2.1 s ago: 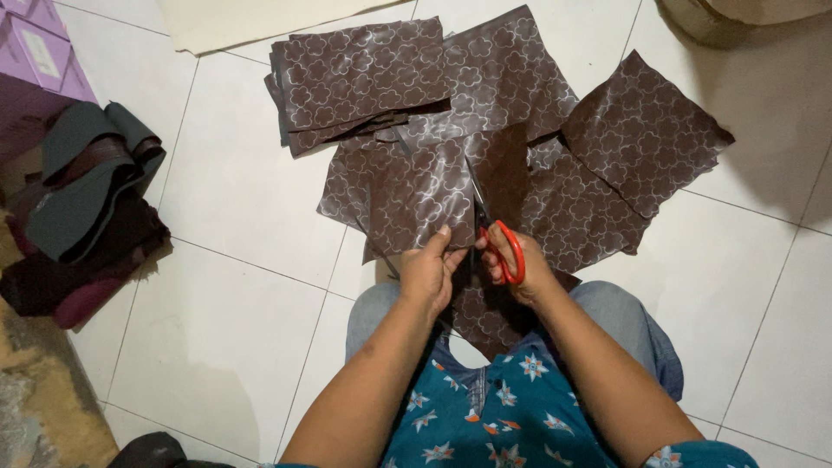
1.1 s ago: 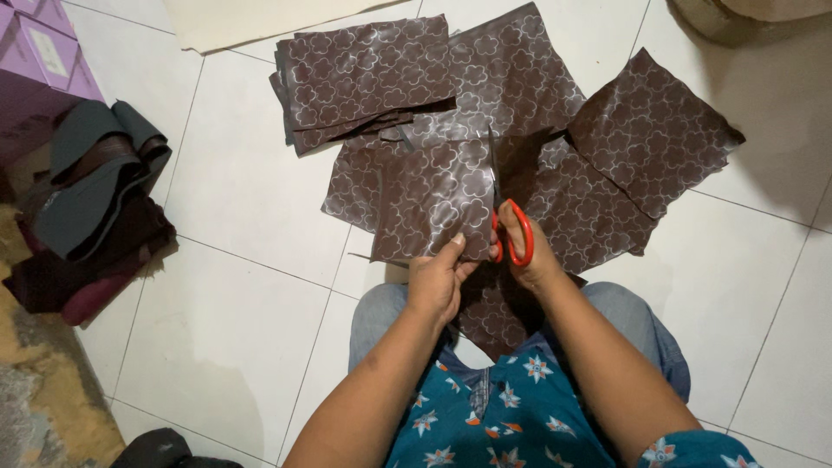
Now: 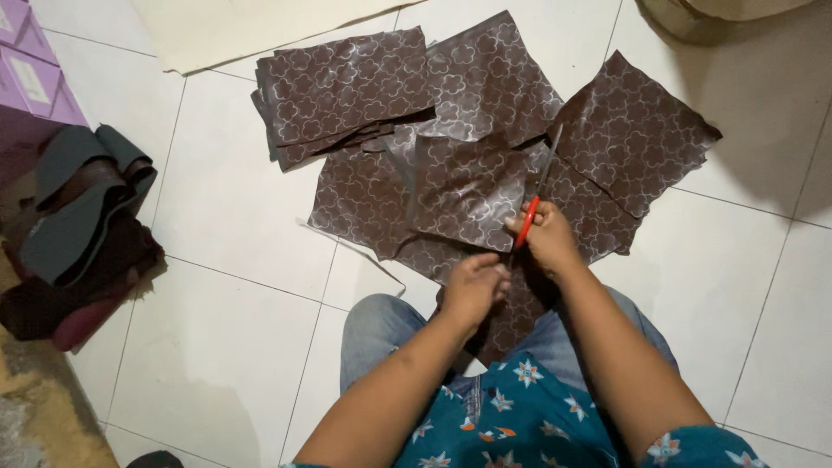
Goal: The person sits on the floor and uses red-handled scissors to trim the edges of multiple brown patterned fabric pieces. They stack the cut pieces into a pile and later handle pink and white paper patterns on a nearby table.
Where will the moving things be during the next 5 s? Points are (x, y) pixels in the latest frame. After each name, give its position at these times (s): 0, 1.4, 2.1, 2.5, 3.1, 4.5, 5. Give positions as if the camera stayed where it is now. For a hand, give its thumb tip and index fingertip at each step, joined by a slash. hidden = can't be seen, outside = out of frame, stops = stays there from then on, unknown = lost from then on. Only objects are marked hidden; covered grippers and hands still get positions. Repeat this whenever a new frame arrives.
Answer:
red-handled scissors: (536, 202) (542, 195) (542, 197) (542, 196) (565, 159) stops
small brown patterned fabric panel: (465, 192) (332, 85) (312, 86) stops
wide brown patterned fabric panel: (484, 81) (484, 81) (436, 72) (357, 97) (357, 97) (330, 92) (211, 123)
left hand: (500, 265)/(498, 254) (338, 120)/(303, 121) (415, 100)/(406, 84) (314, 182)/(262, 166) (370, 272)/(305, 230) stops
right hand: (510, 211)/(522, 203) (529, 218)/(559, 201) (529, 219)/(559, 203) (534, 216)/(560, 196) (491, 137)/(512, 126) (401, 104)/(441, 78) (272, 144)/(268, 122)

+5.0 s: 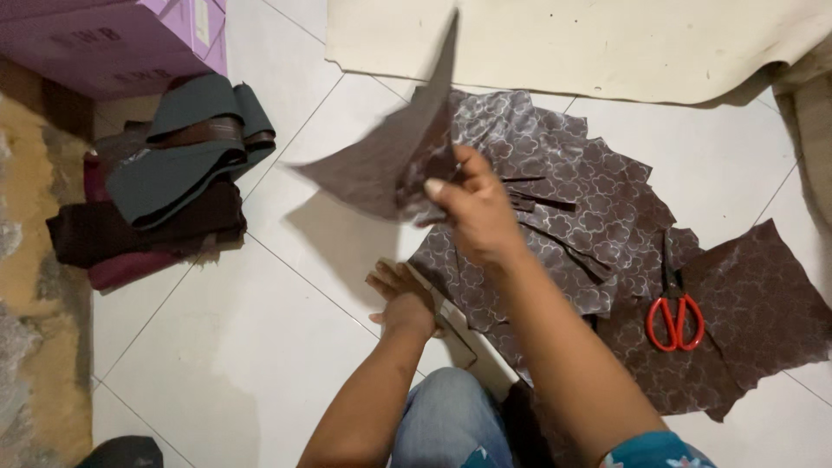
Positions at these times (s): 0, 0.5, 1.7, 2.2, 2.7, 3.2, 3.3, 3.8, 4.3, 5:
small brown patterned fabric panel: (484, 140) (484, 140) (483, 140) (347, 213) (369, 231) (369, 231) (369, 231) hidden hidden hidden
wide brown patterned fabric panel: (390, 149) (352, 239) (356, 240) (356, 240) (356, 240) (356, 240) (356, 240) (356, 240) hidden hidden
long brown patterned fabric panel: (539, 153) (539, 153) (539, 153) (539, 153) (504, 140) (499, 132) (504, 80) (350, 217) (360, 230) (360, 230)
square brown patterned fabric panel: hidden hidden hidden hidden hidden hidden (479, 150) (479, 150) (487, 140) (342, 233)
left hand: (442, 338)/(397, 266) (440, 336)/(413, 292) (442, 336)/(420, 305) (441, 328)/(422, 294) (442, 337)/(420, 307) (441, 337)/(419, 305) (443, 336)/(419, 303) (447, 325)/(425, 288) (440, 337)/(419, 303) (440, 329)/(421, 290)
right hand: (439, 192)/(438, 167) (433, 246)/(435, 228) (472, 197)/(480, 170) (378, 249)/(368, 237) (477, 205)/(492, 158) (507, 130)/(515, 128) (512, 103)/(517, 96) (367, 263)/(352, 245) (474, 200)/(479, 166) (376, 262)/(356, 250)

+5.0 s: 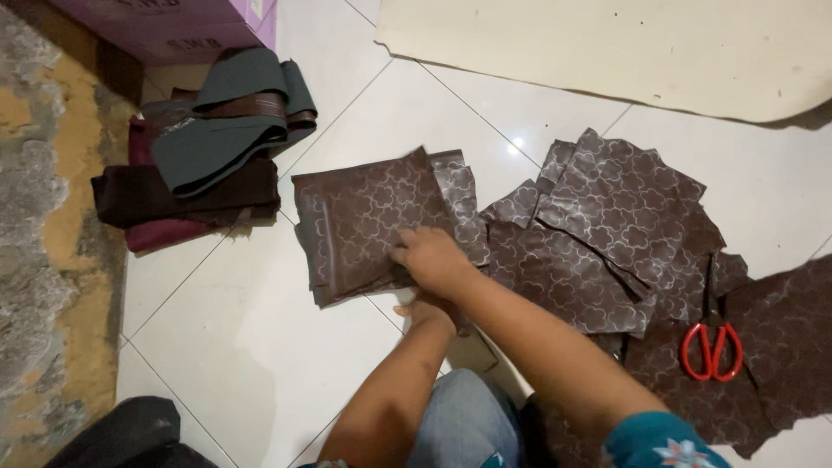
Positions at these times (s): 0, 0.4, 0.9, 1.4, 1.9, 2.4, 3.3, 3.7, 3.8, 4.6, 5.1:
square brown patterned fabric panel: (374, 224) (403, 216) (403, 216) hidden hidden hidden hidden hidden hidden hidden hidden
brown patterned fabric piece: (611, 205) (621, 199) (663, 95) (393, 213) (396, 220) (396, 220) hidden hidden hidden hidden hidden
rectangular brown patterned fabric piece: (566, 279) (566, 279) (566, 279) (566, 279) (584, 288) (603, 254) (392, 206) (404, 223) stops
small brown fabric patch: hidden hidden hidden hidden hidden hidden hidden (555, 273) (561, 274) (579, 261) (418, 247)
left hand: (461, 330)/(445, 288) (464, 339)/(441, 304) (462, 339)/(440, 309) (468, 328)/(449, 279) (463, 337)/(438, 301) (461, 338)/(435, 295) (458, 319)/(446, 298) stops
right hand: (406, 256)/(388, 242) (536, 247)/(568, 206) (619, 184)/(621, 156) (398, 266)/(394, 251) (599, 279)/(657, 267) (635, 261)/(678, 253) (451, 201)/(459, 182) (558, 265)/(603, 252) (569, 277)/(624, 267) (603, 271)/(608, 261) (491, 240)/(509, 213)

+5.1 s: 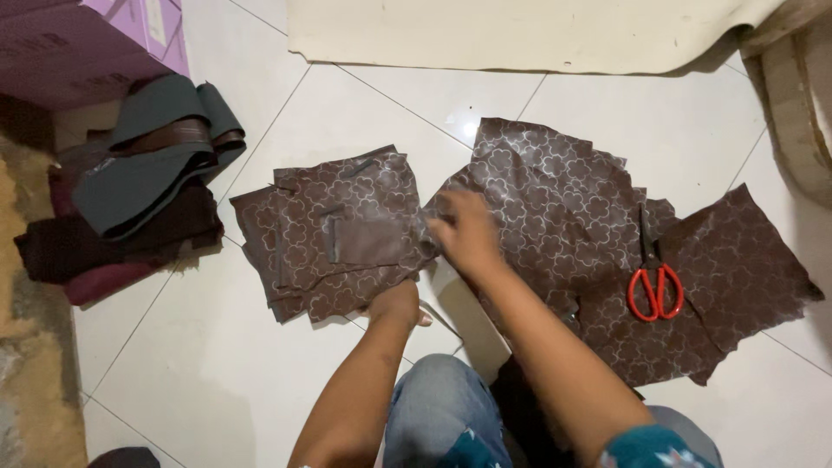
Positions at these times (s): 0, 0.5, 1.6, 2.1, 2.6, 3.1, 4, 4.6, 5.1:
red-handled scissors: (653, 270) (653, 270) (685, 289) (558, 385) (551, 332) (559, 334) (557, 338) (557, 347) (564, 336)
large brown patterned fabric sheet: (520, 254) (520, 254) (535, 168) (514, 236) (519, 242) (522, 246) (520, 249) (522, 253) (533, 263)
left hand: (417, 318)/(403, 292) (419, 308)/(403, 290) (513, 230)/(514, 225) (502, 278)/(501, 280) (504, 284)/(503, 289) (506, 289)/(506, 293) (508, 291)/(508, 296) (505, 289)/(505, 291) (512, 298)/(514, 298)
right hand: (433, 223)/(446, 194) (553, 278)/(585, 260) (659, 306)/(664, 291) (551, 383)/(539, 387) (545, 330)/(525, 335) (563, 331)/(536, 346) (555, 338)/(538, 352) (551, 342)/(535, 358) (563, 330)/(538, 345)

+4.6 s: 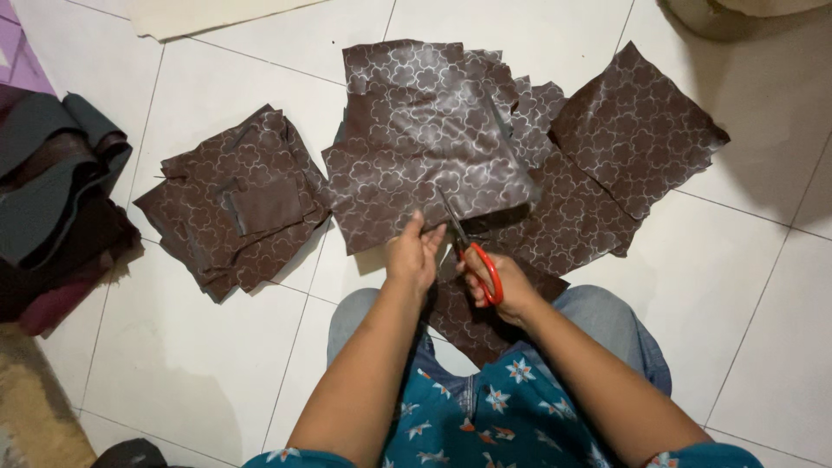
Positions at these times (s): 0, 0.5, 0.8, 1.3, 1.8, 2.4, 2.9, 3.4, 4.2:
red-handled scissors: (471, 252) (472, 239) (472, 239) (476, 240) (477, 218) (480, 218) (486, 214) (487, 206) (485, 214)
large brown patterned fabric sheet: (424, 172) (436, 178) (435, 178) (435, 182) (432, 183) (431, 186) (431, 183) (431, 183) (434, 190)
left hand: (420, 211)/(426, 214) (428, 219)/(435, 219) (430, 219)/(437, 221) (429, 221)/(433, 219) (439, 224)/(449, 224) (439, 225)/(447, 224) (424, 223)/(430, 223) (432, 232)/(436, 226) (440, 235)/(447, 237)
right hand: (467, 249)/(460, 268) (473, 234)/(458, 256) (472, 236)/(461, 257) (472, 238)/(466, 256) (473, 215)/(466, 234) (481, 214)/(474, 234) (487, 212)/(478, 233) (490, 196)/(479, 223) (483, 203)/(472, 213)

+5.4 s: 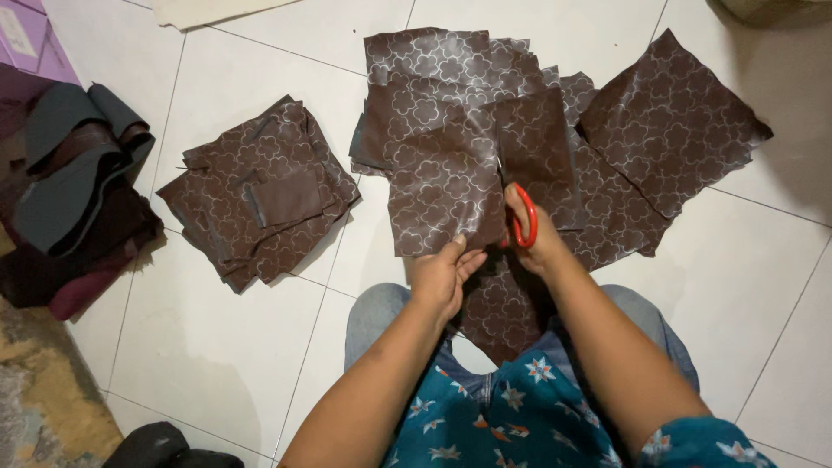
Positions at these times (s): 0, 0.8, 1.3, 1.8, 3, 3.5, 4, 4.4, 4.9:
red-handled scissors: (512, 195) (508, 187) (507, 172) (506, 167) (508, 157) (508, 143) (505, 142) (506, 146) (543, 186)
large brown patterned fabric sheet: (455, 182) (450, 178) (449, 179) (445, 180) (436, 184) (434, 183) (434, 181) (431, 181) (302, 154)
left hand: (461, 238)/(467, 238) (456, 234)/(461, 231) (456, 238)/(462, 236) (452, 240)/(456, 234) (442, 239)/(446, 232) (441, 236)/(445, 228) (444, 235)/(449, 230) (442, 234)/(449, 231) (296, 212)/(286, 213)
right hand: (510, 192)/(493, 200) (508, 178)/(495, 195) (505, 160)/(484, 162) (510, 161)/(484, 185) (513, 149)/(494, 179) (507, 137)/(501, 166) (506, 138)/(499, 164) (500, 142)/(498, 166) (535, 187)/(552, 178)

